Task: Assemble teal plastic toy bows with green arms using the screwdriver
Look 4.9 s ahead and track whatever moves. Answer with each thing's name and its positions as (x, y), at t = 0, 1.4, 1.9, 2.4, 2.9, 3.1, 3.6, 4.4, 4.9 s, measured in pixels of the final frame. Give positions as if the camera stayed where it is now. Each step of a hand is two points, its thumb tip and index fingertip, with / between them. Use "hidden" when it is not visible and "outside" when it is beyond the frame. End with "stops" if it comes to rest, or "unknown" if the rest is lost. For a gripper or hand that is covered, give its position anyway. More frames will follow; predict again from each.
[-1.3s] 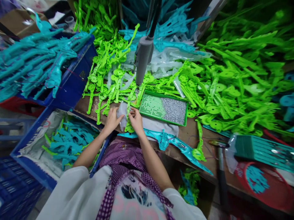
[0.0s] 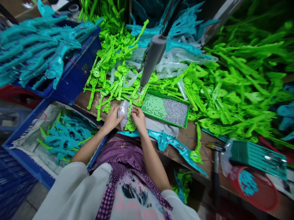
green plastic bow arm: (130, 115) (130, 117) (132, 117) (131, 117) (131, 115) (132, 115) (128, 118) (112, 111) (112, 111)
left hand: (123, 114)/(120, 105) (128, 112)/(126, 106) (129, 111)/(127, 106) (129, 112)/(129, 100) (129, 112)/(129, 100) (128, 111)/(130, 100) (126, 112)/(126, 102) (93, 103)/(92, 102) (92, 107)/(92, 106)
right hand: (132, 113)/(132, 107) (136, 137)/(135, 128) (136, 137)/(135, 129) (136, 136)/(135, 129) (136, 137)/(135, 129) (136, 136)/(135, 129) (136, 136)/(135, 129) (132, 123)/(131, 115) (123, 124)/(119, 122)

